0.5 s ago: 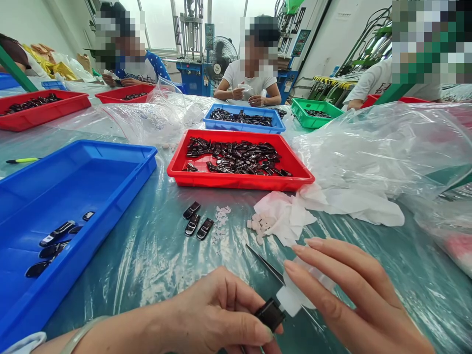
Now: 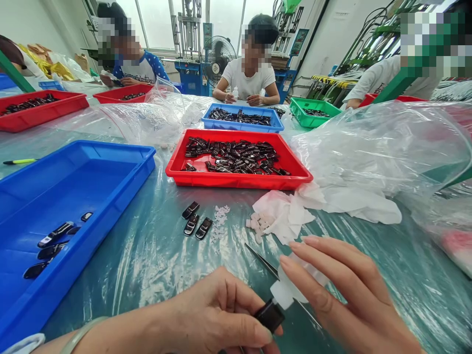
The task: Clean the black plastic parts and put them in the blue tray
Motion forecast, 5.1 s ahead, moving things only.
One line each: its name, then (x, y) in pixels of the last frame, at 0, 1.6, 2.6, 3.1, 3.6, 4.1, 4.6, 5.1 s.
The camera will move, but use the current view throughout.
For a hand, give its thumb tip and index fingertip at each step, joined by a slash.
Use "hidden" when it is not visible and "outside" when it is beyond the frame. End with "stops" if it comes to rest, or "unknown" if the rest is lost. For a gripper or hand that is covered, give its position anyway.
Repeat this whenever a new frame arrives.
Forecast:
translucent squeeze bottle: (296, 278) (344, 257) stops
black plastic part: (270, 317) (254, 292) (248, 300) (243, 298) (243, 299) (243, 299) (245, 300) (254, 306)
left hand: (275, 335)/(283, 337) (277, 314)/(267, 313) (258, 314)/(269, 323) (260, 310)/(267, 324) (261, 308)/(263, 327) (260, 307)/(261, 328) (263, 308)/(262, 328) (262, 331)/(250, 337)
right hand: (316, 287)/(283, 266) (301, 262)/(290, 257) (269, 298)/(257, 305) (270, 311)/(250, 308) (270, 315)/(244, 306) (268, 310)/(243, 305) (266, 307)/(251, 282) (254, 260)/(242, 267)

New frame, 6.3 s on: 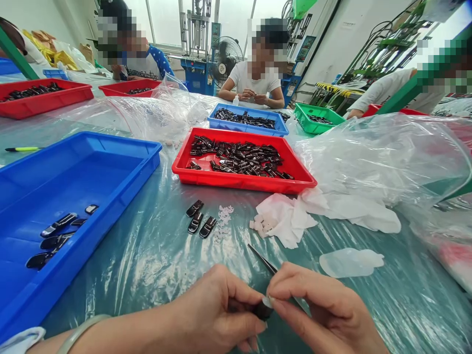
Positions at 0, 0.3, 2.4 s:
black plastic part: (262, 310) (259, 306) (254, 297)
left hand: (262, 332)/(272, 343) (262, 324)/(269, 341) (250, 310)/(247, 329)
right hand: (276, 300)/(272, 316) (279, 306)/(263, 298) (271, 306)/(259, 297)

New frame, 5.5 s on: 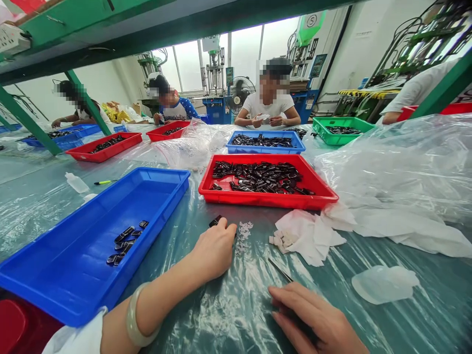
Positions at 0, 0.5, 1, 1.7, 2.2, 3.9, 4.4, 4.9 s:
black plastic part: hidden (245, 248) (275, 284) (272, 286) (268, 282) (257, 262) (259, 263) (262, 270)
left hand: (226, 242)/(234, 238) (242, 249)/(248, 238) (277, 278)/(289, 281) (274, 278)/(286, 283) (273, 271)/(279, 269) (257, 253)/(262, 251) (264, 253)/(265, 254) (261, 248)/(268, 258)

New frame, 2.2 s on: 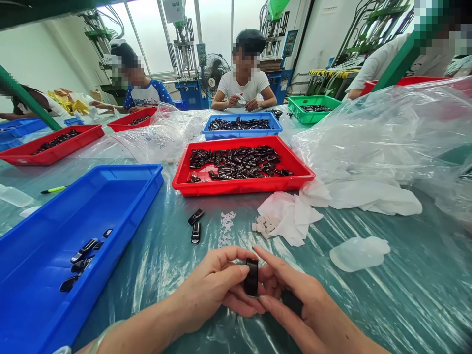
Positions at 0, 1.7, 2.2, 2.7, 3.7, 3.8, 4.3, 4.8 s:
translucent squeeze bottle: (358, 254) (358, 254) (358, 254) (358, 254) (292, 261) (293, 265) (290, 270) (291, 274)
black plastic part: (251, 277) (240, 257) (241, 258) (245, 265) (259, 286) (262, 289) (265, 294) (265, 297)
left hand: (256, 265)/(262, 260) (239, 246)/(245, 243) (246, 246)/(248, 245) (241, 243)/(251, 250) (266, 295)/(263, 288) (270, 297)/(267, 291) (270, 306)/(273, 304) (272, 306)/(274, 304)

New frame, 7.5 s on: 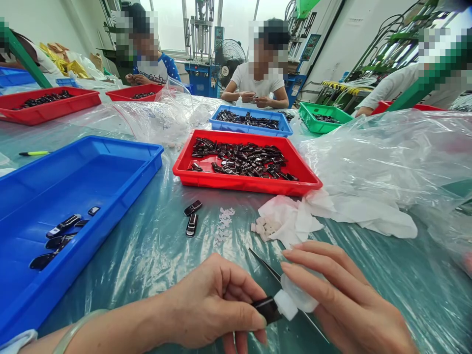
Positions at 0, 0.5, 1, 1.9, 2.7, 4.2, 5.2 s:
translucent squeeze bottle: (298, 293) (304, 271) (318, 255) (300, 285) (306, 284) (362, 272) (362, 272)
black plastic part: (267, 310) (263, 298) (256, 293) (263, 302) (264, 304) (253, 287) (252, 297)
left hand: (275, 323)/(275, 324) (274, 325)/(268, 303) (273, 307)/(267, 294) (270, 325)/(267, 310) (273, 327)/(268, 310) (267, 309)/(258, 287) (258, 315)/(262, 306)
right hand: (309, 282)/(284, 275) (313, 261)/(291, 250) (296, 256)/(301, 235) (320, 274)/(289, 264) (316, 269)/(292, 260) (346, 275)/(342, 259) (274, 279)/(274, 272)

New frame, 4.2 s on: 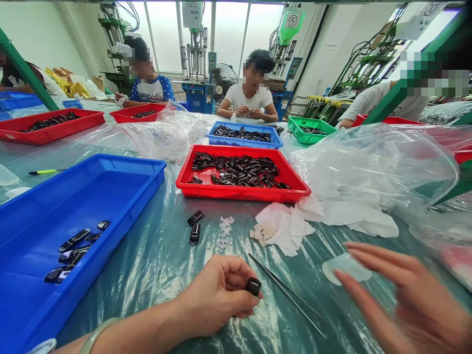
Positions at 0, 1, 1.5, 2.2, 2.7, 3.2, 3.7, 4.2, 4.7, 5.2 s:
black plastic part: (253, 287) (253, 298) (254, 299) (251, 297) (251, 295) (251, 297) (250, 296) (247, 301) (249, 300) (256, 303)
small white insert: hidden (271, 277) (260, 289) (257, 290) (255, 290) (254, 290) (253, 289) (252, 285) (251, 281) (260, 302)
left hand: (266, 305)/(257, 287) (259, 314)/(263, 307) (258, 312)/(263, 306) (261, 309)/(264, 307) (258, 308)/(264, 308) (259, 308)/(262, 310) (259, 309)/(258, 306) (258, 287)/(255, 303) (259, 295)/(260, 313) (258, 318)/(269, 327)
right hand: (331, 270)/(325, 255) (271, 279)/(271, 272) (269, 299)/(253, 294) unknown

